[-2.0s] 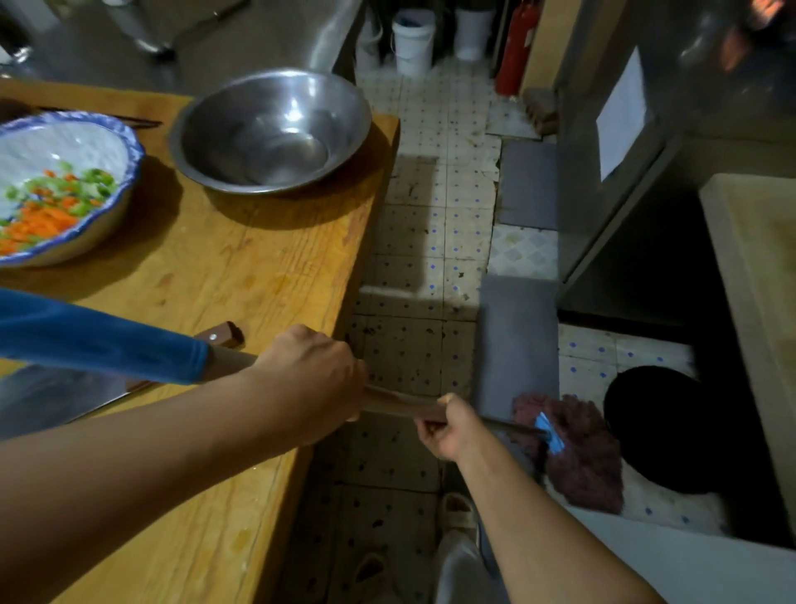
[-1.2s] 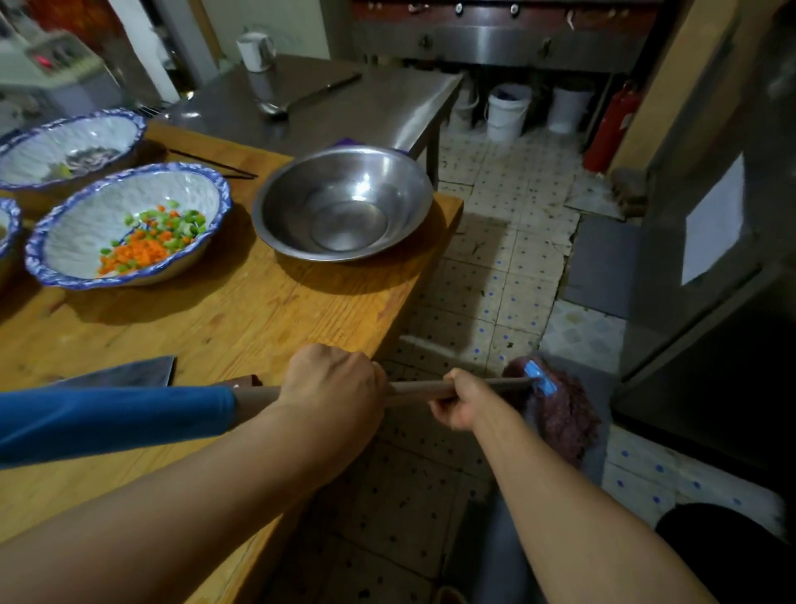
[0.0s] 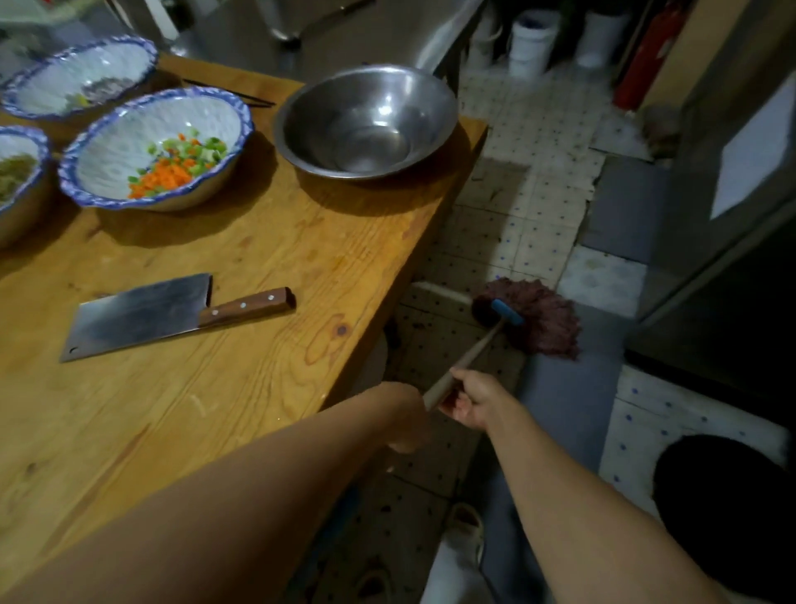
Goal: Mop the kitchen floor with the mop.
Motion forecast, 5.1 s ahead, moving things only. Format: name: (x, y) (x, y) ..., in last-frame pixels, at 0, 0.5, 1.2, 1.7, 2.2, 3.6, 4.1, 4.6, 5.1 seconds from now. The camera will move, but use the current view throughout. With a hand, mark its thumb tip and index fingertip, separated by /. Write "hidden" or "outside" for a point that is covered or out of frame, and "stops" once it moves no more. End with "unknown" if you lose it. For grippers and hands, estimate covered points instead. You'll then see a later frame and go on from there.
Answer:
long-handled mop with maroon strings: (473, 355) (479, 413) (535, 398) (563, 373) (570, 301) (502, 213) (615, 260) (505, 266) (578, 329)
left hand: (414, 432)/(406, 423) (476, 494)/(465, 500) (529, 404)/(527, 433) (565, 402)/(577, 416) (568, 335)/(578, 343) (499, 243)/(507, 242) (616, 298)/(622, 294) (504, 296)/(511, 297) (575, 370)/(591, 369)
right hand: (443, 373)/(440, 377) (469, 426)/(462, 433) (534, 449)/(527, 462) (563, 428)/(552, 433) (572, 344)/(563, 351) (518, 235)/(514, 238) (624, 305)/(622, 308) (516, 305)/(513, 308) (588, 388)/(588, 397)

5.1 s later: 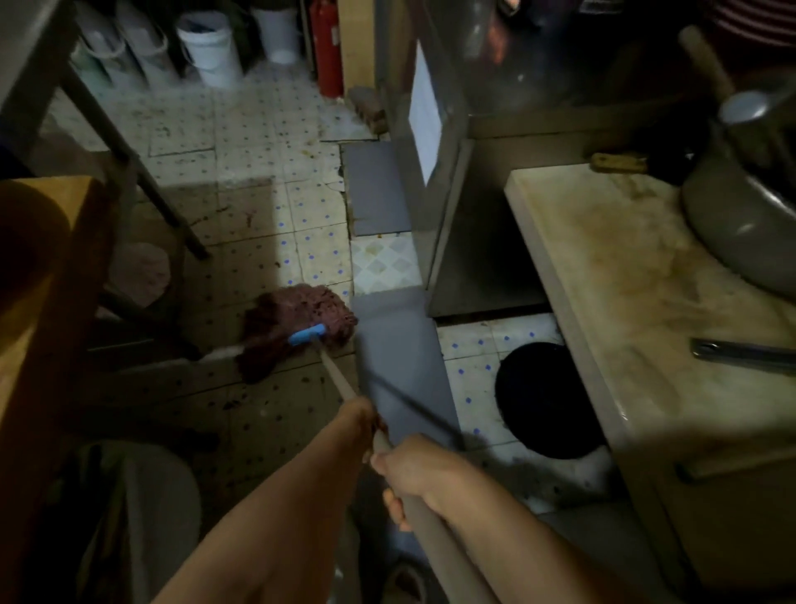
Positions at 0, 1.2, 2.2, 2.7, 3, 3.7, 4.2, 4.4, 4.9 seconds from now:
long-handled mop with maroon strings: (342, 382) (288, 424) (431, 332) (404, 238) (395, 220) (413, 272) (379, 196) (373, 173) (378, 171)
left hand: (370, 415)/(379, 412) (313, 443)/(330, 451) (440, 353)/(449, 361) (414, 272)/(420, 271) (408, 239)/(409, 236) (423, 306)/(433, 307) (389, 226)/(394, 223) (383, 197)/(384, 194) (388, 204)/(393, 204)
right hand: (372, 461)/(374, 477) (322, 503)/(323, 521) (454, 398)/(452, 393) (416, 278)/(417, 290) unknown

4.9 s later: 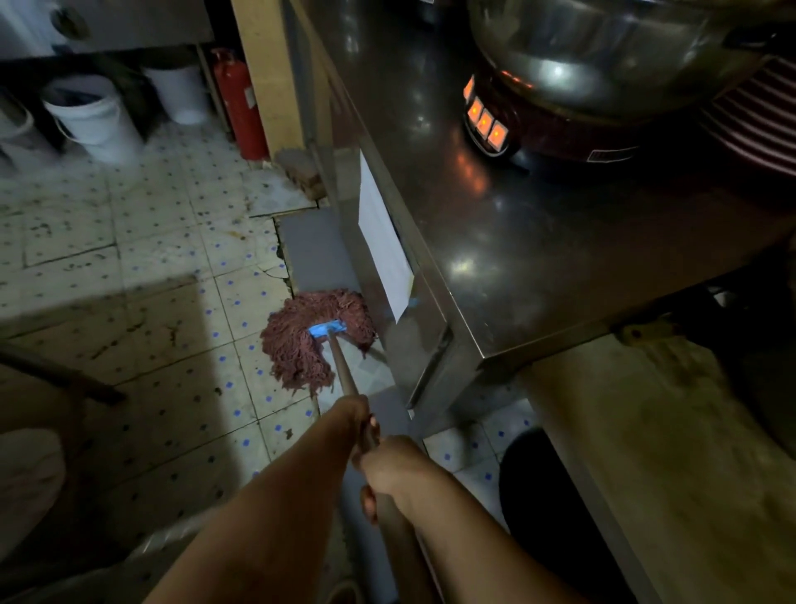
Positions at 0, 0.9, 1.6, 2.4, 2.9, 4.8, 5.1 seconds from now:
long-handled mop with maroon strings: (346, 379) (317, 399) (332, 315) (347, 316) (303, 206) (157, 384) (81, 418)
left hand: (364, 407)/(374, 418) (327, 417)/(334, 426) (347, 335)/(356, 343) (362, 335)/(371, 343) (321, 230)/(321, 229) unknown
right hand: (358, 453)/(357, 464) (322, 479)/(316, 486) (352, 392)/(357, 395) (358, 368)/(361, 374) (302, 234)/(305, 246) (178, 456)/(178, 457) (102, 481)/(92, 483)

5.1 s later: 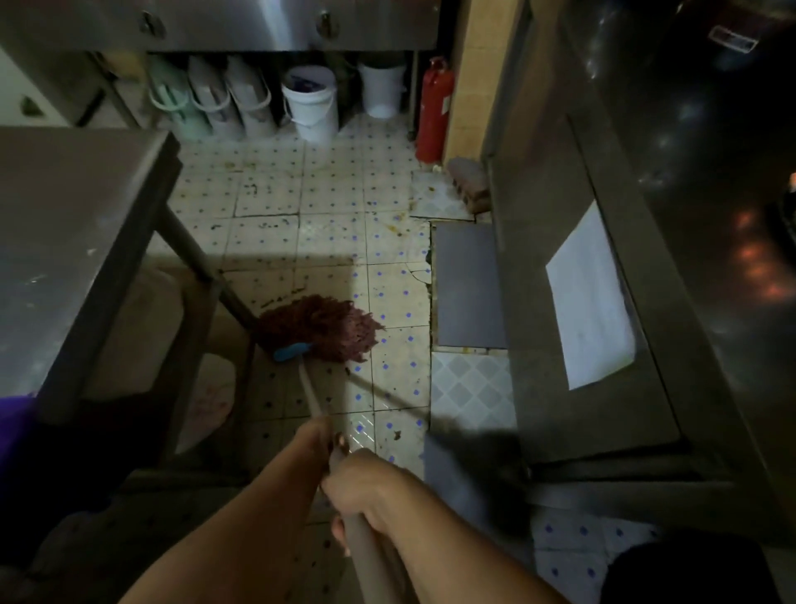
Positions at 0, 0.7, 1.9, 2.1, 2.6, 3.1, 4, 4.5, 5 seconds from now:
long-handled mop with maroon strings: (312, 402) (464, 343) (363, 273) (417, 258) (391, 235) (294, 255) (444, 194) (334, 171) (281, 152)
left hand: (334, 429)/(339, 433) (474, 373)/(487, 378) (378, 307)/(386, 307) (430, 291)/(439, 292) (409, 263)/(417, 264) (316, 278)/(323, 280) (460, 222)/(466, 219) (346, 198)/(350, 195) (299, 189)/(304, 181)
right hand: (336, 480)/(325, 476) (481, 407)/(480, 420) (384, 317)/(382, 325) (425, 304)/(426, 310) (405, 274)/(403, 275) (320, 284)/(320, 287) (456, 219)/(455, 234) (343, 192)/(344, 205) (301, 166)/(302, 171)

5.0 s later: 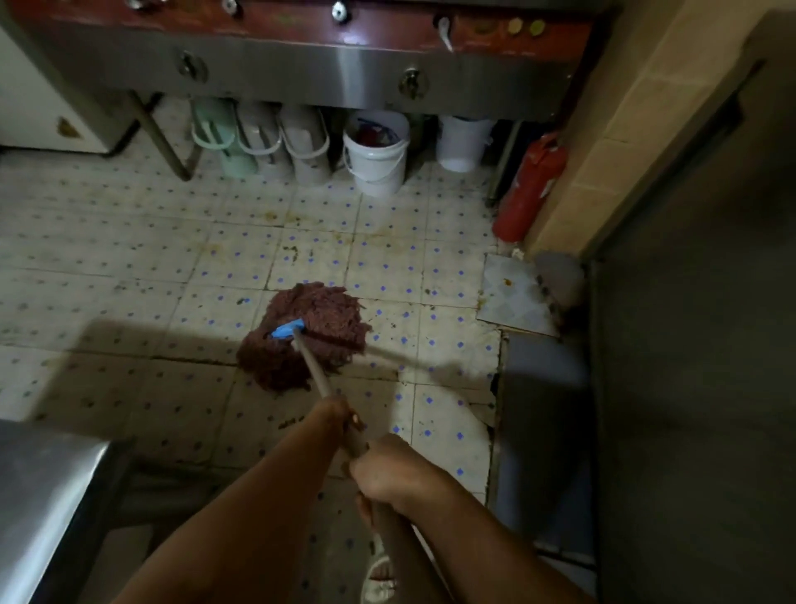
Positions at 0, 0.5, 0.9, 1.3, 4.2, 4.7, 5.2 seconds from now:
long-handled mop with maroon strings: (320, 380) (523, 363) (611, 373) (614, 344) (447, 286) (308, 222) (372, 221)
left hand: (340, 406)/(349, 413) (529, 394)/(541, 409) (622, 402)/(638, 421) (618, 376)/(631, 391) (459, 314)/(467, 326) (319, 254)/(326, 262) (388, 252)/(394, 253)
right hand: (348, 459)/(347, 473) (560, 467)/(561, 472) (657, 479)/(643, 482) (639, 425)/(648, 441) (460, 346)/(463, 356) (310, 259)/(307, 257) (392, 259)/(397, 276)

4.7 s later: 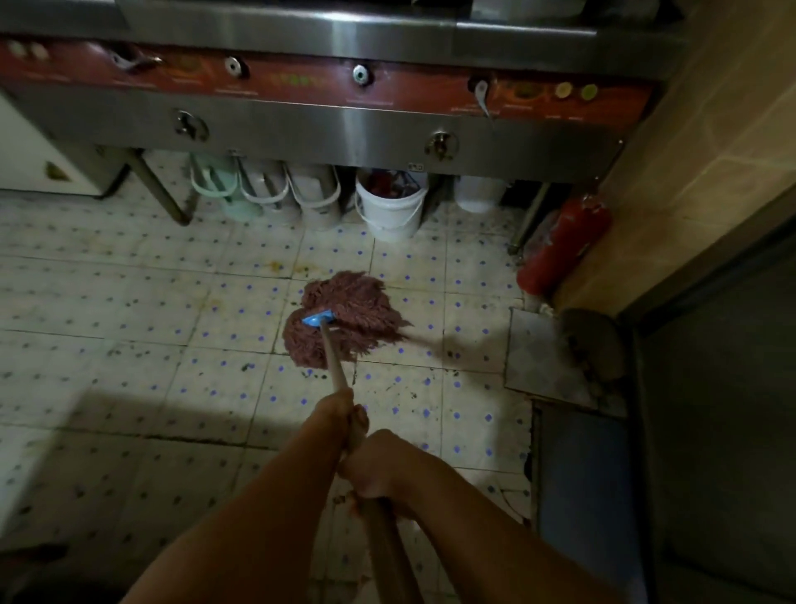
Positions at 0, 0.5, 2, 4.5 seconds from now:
long-handled mop with maroon strings: (337, 375) (414, 362) (327, 288) (638, 517)
left hand: (347, 393)/(355, 402) (430, 386)/(439, 394) (345, 313)/(350, 320) (640, 537)/(665, 566)
right hand: (350, 468)/(346, 474) (449, 437)/(451, 446) (344, 347)/(351, 351) outside

